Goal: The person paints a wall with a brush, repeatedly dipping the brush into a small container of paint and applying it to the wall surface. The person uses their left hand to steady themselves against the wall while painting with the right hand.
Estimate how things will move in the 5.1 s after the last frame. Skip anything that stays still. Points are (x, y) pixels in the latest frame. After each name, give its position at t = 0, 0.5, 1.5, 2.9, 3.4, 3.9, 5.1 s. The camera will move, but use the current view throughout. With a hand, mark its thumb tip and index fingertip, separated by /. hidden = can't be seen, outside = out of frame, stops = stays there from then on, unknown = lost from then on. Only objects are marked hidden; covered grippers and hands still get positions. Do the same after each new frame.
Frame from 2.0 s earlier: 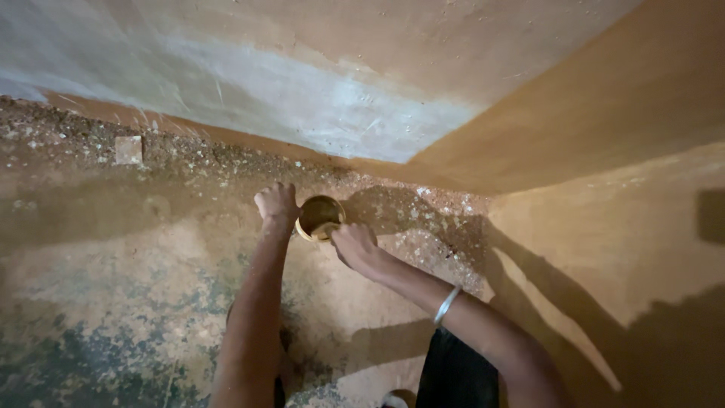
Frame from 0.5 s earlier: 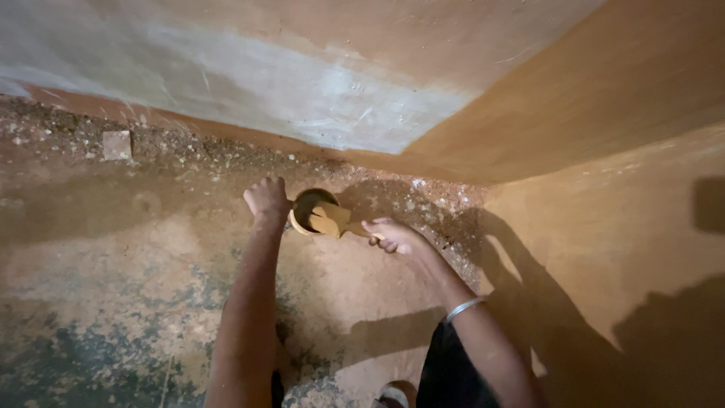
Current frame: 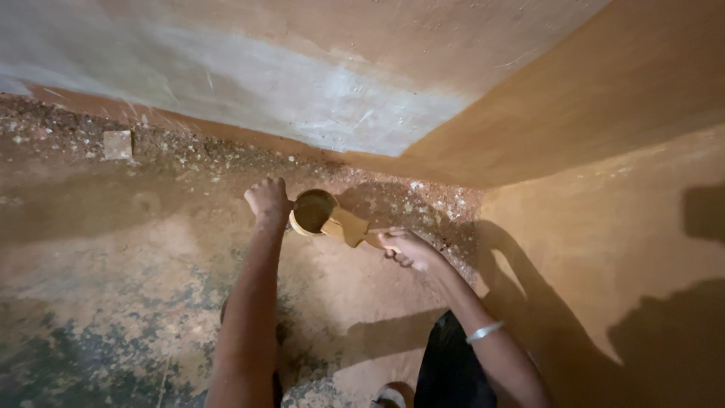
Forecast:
wide paintbrush coated in ochre paint: (358, 233) (342, 225) (350, 239) (343, 229) (388, 242) (668, 81) (718, 38)
left hand: (297, 206)/(280, 190) (296, 206)/(278, 188) (297, 208)/(276, 191) (295, 204)/(276, 189) (345, 153)/(344, 135) (518, 28)/outside (510, 22)/outside
right hand: (380, 236)/(379, 242) (364, 236)/(363, 230) (367, 261)/(363, 243) (370, 256)/(358, 233) (398, 269)/(394, 262) (643, 156)/(591, 151) (679, 107)/(632, 110)

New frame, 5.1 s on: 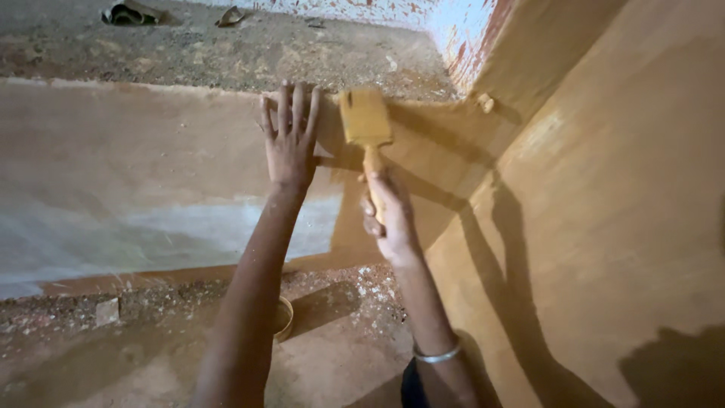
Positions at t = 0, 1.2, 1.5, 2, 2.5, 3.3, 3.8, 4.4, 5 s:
wide paintbrush coated in ochre paint: (370, 144) (344, 225) (366, 135) (357, 217) (356, 213) (345, 220) (358, 156) (372, 145) (367, 160)
left hand: (322, 160)/(314, 88) (319, 161)/(311, 91) (323, 164)/(310, 91) (317, 167)/(300, 93) (319, 170)/(312, 96) (317, 167)/(313, 93) (320, 169)/(313, 95) stops
right hand: (376, 177)/(365, 185) (349, 233)/(345, 251) (373, 178)/(363, 192) (357, 220)/(356, 247) (360, 228)/(356, 243) (349, 235)/(345, 245) (366, 187)/(352, 206) (376, 186)/(363, 198) (372, 202)/(366, 211)

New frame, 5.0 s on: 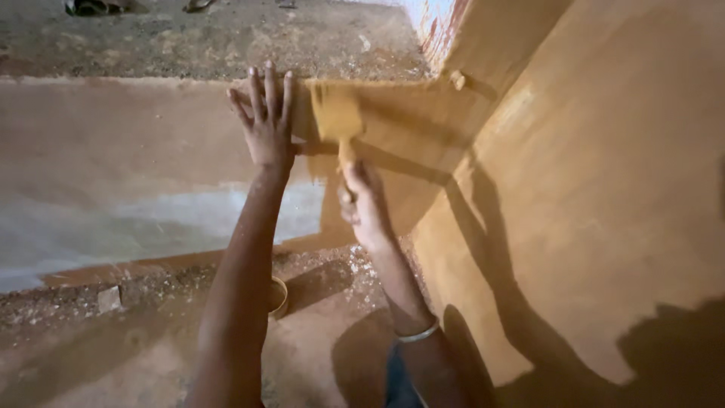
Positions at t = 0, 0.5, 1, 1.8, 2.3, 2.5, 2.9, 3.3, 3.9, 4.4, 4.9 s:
wide paintbrush coated in ochre paint: (342, 135) (335, 230) (340, 204) (337, 189) (347, 169) (338, 193) (336, 190) (330, 228) (329, 199) (338, 182) (328, 220)
left hand: (303, 150)/(287, 76) (303, 145)/(293, 76) (310, 151)/(294, 79) (301, 192)/(291, 134) (297, 191)/(295, 139) (294, 189)/(294, 141) (285, 178)/(294, 140) (284, 181)/(294, 142) (284, 189)/(294, 143) (284, 182)/(292, 141) (282, 183)/(291, 140)
right hand: (349, 176)/(345, 185) (337, 234)/(336, 248) (345, 222)/(338, 231) (342, 214)/(337, 221) (356, 208)/(349, 213) (344, 222)/(338, 228) (344, 223)/(338, 229) (335, 240)/(330, 249) (338, 223)/(329, 236) (347, 221)/(335, 223) (336, 238)/(328, 245)

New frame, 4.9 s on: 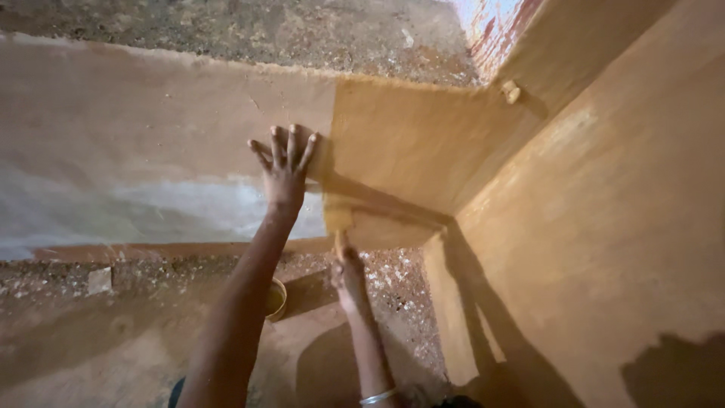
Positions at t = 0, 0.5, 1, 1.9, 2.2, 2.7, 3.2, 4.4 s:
wide paintbrush coated in ochre paint: (339, 227) (332, 248) (360, 197) (342, 238) (344, 228) (332, 257) (345, 209) (337, 242)
left hand: (297, 179)/(314, 137) (297, 178)/(315, 137) (295, 183)/(314, 142) (297, 210)/(317, 181) (294, 208)/(313, 184) (289, 214)/(311, 183) stops
right hand: (345, 247)/(334, 252) (335, 256)/(327, 269) (359, 237)/(348, 233) (344, 256)/(338, 260) (351, 250)/(339, 253) (334, 267)/(329, 274) (349, 245)/(335, 240) (340, 260)/(336, 262)

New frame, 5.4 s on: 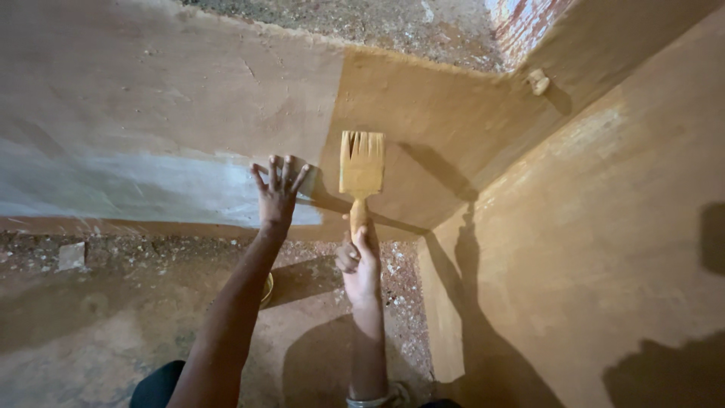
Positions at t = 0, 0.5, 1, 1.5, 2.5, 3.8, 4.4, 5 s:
wide paintbrush coated in ochre paint: (360, 189) (327, 224) (319, 242) (354, 194) (315, 255) (328, 213) (353, 204) (286, 261)
left hand: (282, 191)/(307, 164) (283, 192)/(307, 163) (287, 188)/(306, 163) (280, 196)/(306, 166) (283, 190)/(307, 163) (287, 195)/(305, 166) (282, 194)/(307, 167) (249, 237)/(270, 209)
right hand: (360, 234)/(347, 224) (328, 245)/(328, 245) (321, 257)/(319, 260) (352, 233)/(340, 222) (319, 263)/(307, 265) (331, 245)/(326, 239) (352, 243)/(343, 230) (305, 261)/(316, 273)

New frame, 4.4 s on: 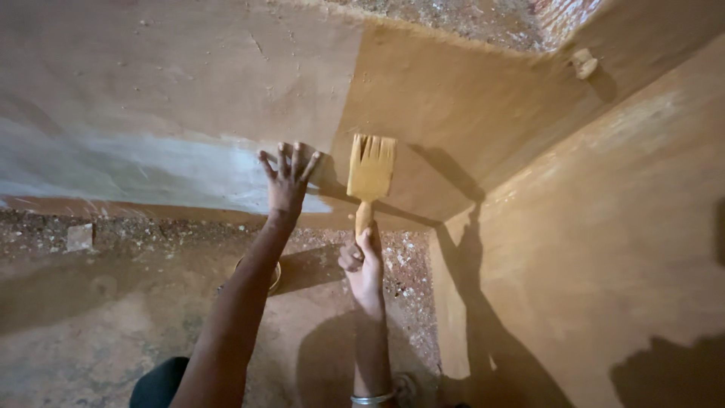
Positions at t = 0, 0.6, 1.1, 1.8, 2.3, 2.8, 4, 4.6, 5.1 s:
wide paintbrush coated in ochre paint: (368, 193) (295, 247) (252, 275) (263, 283) (278, 298) (280, 282) (280, 286) (280, 282) (334, 250)
left hand: (291, 178)/(319, 150) (257, 221)/(280, 193) (219, 274)/(220, 277) (225, 279)/(220, 271) (227, 281)/(218, 271) (230, 281)/(216, 271) (229, 281)/(215, 269) (227, 275)/(218, 266) (297, 230)/(299, 215)
right hand: (366, 233)/(357, 219) (314, 248)/(324, 260) (263, 274)/(276, 268) (286, 291)/(274, 276) (301, 315)/(297, 299) (300, 274)/(308, 288) (313, 289)/(313, 286) (310, 296)/(310, 282) (341, 275)/(349, 261)

